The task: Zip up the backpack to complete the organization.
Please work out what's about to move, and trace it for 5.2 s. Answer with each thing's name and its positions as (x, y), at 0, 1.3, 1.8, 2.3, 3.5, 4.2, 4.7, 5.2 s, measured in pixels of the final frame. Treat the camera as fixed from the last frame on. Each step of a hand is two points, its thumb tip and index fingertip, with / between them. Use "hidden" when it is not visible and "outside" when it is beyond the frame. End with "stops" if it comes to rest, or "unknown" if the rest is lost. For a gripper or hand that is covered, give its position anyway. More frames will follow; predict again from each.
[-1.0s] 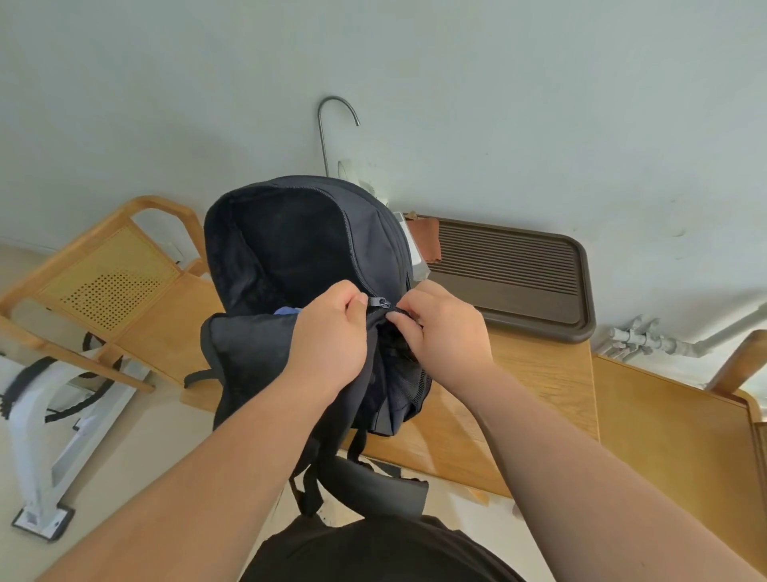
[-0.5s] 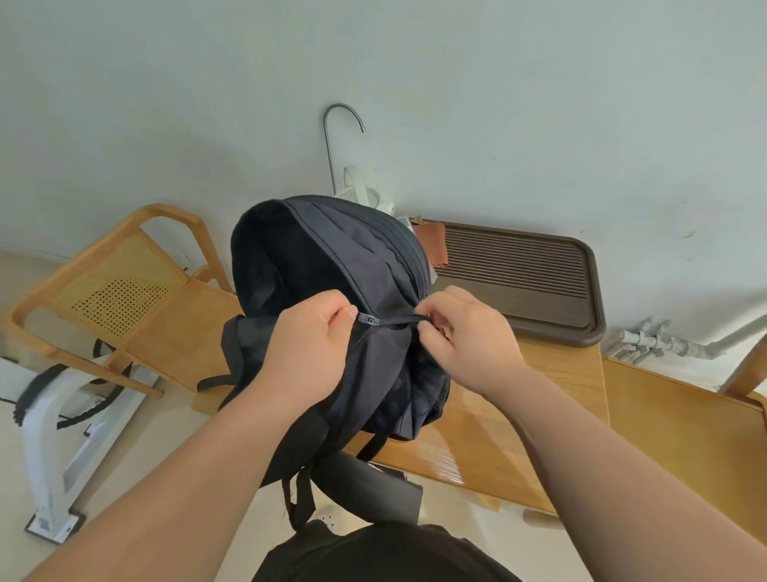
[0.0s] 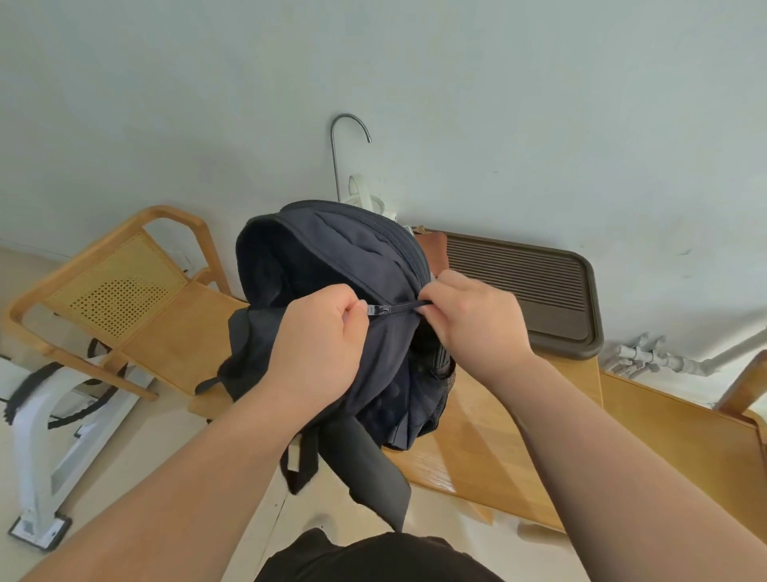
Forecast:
dark navy backpack: (348, 324) (253, 320) (183, 312) (178, 330) (256, 347) (275, 357) (284, 359) (293, 368)
left hand: (363, 291)/(358, 326) (229, 260)/(213, 289) (189, 234)/(171, 260) (181, 257)/(177, 281) (217, 323)/(213, 346) (209, 322)/(208, 343) (204, 336)/(197, 355) (216, 338)/(207, 359)
right hand: (423, 305)/(426, 305) (286, 304)/(302, 304) (212, 270)/(236, 276) (121, 269)/(191, 263) (195, 335)/(239, 308) (283, 338)/(286, 343) (225, 354)/(224, 353) (250, 350)/(264, 371)

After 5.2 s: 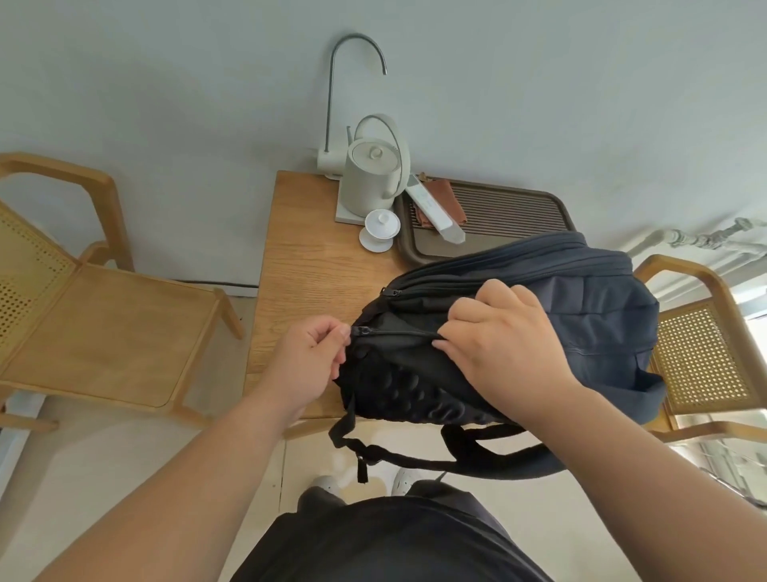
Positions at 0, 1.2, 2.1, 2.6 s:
dark navy backpack: (503, 336) (495, 339) (419, 317) (417, 309)
left hand: (343, 325)/(349, 352) (332, 340)/(346, 365) (306, 275)/(303, 263) (306, 238)/(276, 228)
right hand: (437, 329)/(460, 347) (350, 342)/(370, 339) (384, 264)/(390, 282) (389, 253)/(398, 240)

